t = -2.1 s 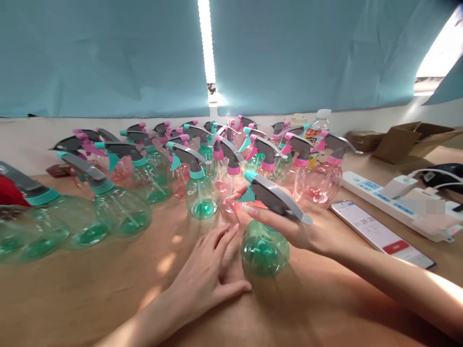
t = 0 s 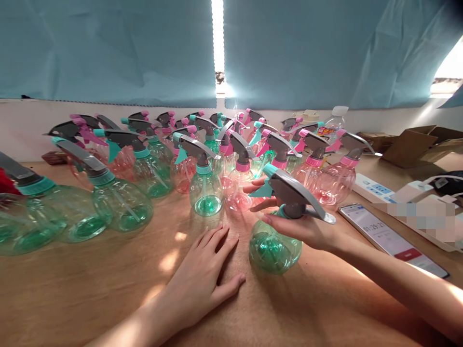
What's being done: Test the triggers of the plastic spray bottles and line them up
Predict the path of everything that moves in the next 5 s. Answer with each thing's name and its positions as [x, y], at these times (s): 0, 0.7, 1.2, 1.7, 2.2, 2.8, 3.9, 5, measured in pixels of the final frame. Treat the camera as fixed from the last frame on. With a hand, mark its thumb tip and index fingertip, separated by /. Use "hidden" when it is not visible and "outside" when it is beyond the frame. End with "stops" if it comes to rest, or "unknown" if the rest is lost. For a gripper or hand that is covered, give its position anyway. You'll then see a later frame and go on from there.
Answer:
right hand: [260, 217]/[249, 187] [269, 219]/[246, 191] [270, 218]/[260, 207] [269, 219]/[247, 190] stops

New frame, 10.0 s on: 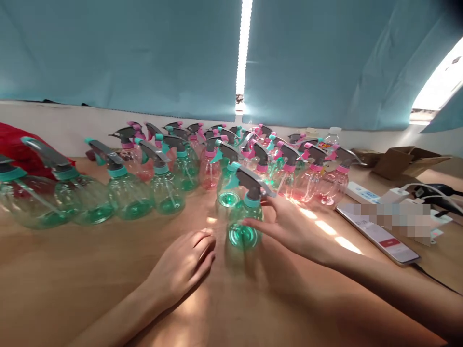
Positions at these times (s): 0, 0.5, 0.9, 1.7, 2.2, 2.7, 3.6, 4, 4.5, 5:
green spray bottle with grey and teal trigger: [246, 215] [202, 192] [200, 187] [200, 181] stops
green spray bottle with grey and teal trigger: [229, 177] [229, 177] [229, 177] [229, 177] [230, 178] [245, 211] [300, 217] [312, 206] stops
left hand: [213, 252]/[220, 245] [196, 260]/[207, 251] [199, 264]/[210, 257] [210, 242]/[216, 237] [216, 226]/[220, 220] [251, 237]/[235, 201] [302, 253]/[290, 206] [264, 246]/[261, 212] [267, 249]/[262, 217] [265, 248]/[262, 217]
right hand: [247, 222]/[247, 200] [194, 194]/[207, 177] [192, 186]/[205, 168] [228, 183]/[240, 167] [224, 177]/[240, 160] [241, 214]/[250, 195] [294, 200]/[285, 183] [300, 187]/[289, 180] [302, 190]/[293, 185] [302, 188]/[294, 186]

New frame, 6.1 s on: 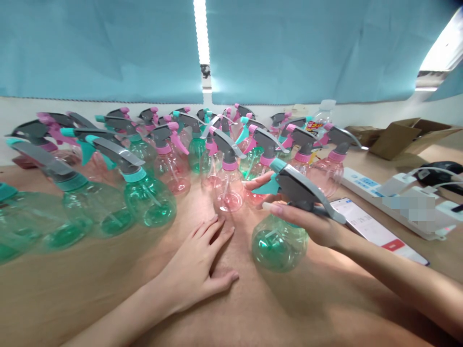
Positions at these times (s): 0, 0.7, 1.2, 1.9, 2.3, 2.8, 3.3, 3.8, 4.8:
green spray bottle with grey and teal trigger: [281, 229] [283, 231] [282, 231] [286, 238] [283, 238] [282, 238] [282, 238] [282, 239] [285, 240]
right hand: [268, 209]/[256, 182] [269, 210]/[259, 187] [268, 210]/[254, 183] [271, 214]/[265, 211] [267, 216]/[251, 199] [265, 218]/[249, 192] [265, 220]/[249, 183] [265, 217]/[250, 208] [269, 215]/[262, 207]

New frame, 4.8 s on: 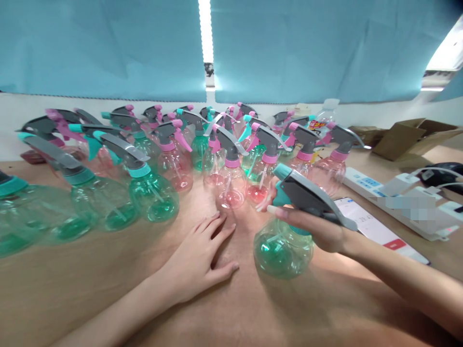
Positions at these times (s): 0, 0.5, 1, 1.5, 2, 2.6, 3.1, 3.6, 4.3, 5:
right hand: [271, 211]/[264, 203] [268, 213]/[251, 186] [269, 212]/[256, 180] [268, 212]/[260, 188] [269, 211]/[257, 179] [267, 211]/[256, 179] [273, 209]/[267, 208] [271, 207]/[260, 183] [268, 207]/[260, 187] [267, 209]/[259, 189]

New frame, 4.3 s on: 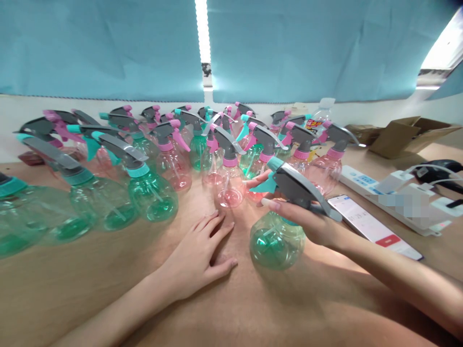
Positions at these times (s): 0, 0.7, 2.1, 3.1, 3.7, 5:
green spray bottle with grey and teal trigger: [280, 227] [280, 227] [286, 230] [285, 232] [190, 214] [191, 186]
right hand: [264, 205]/[256, 185] [264, 206]/[256, 187] [272, 205]/[265, 204] [291, 252]/[292, 220] [186, 233]/[200, 197] [226, 184]/[241, 164]

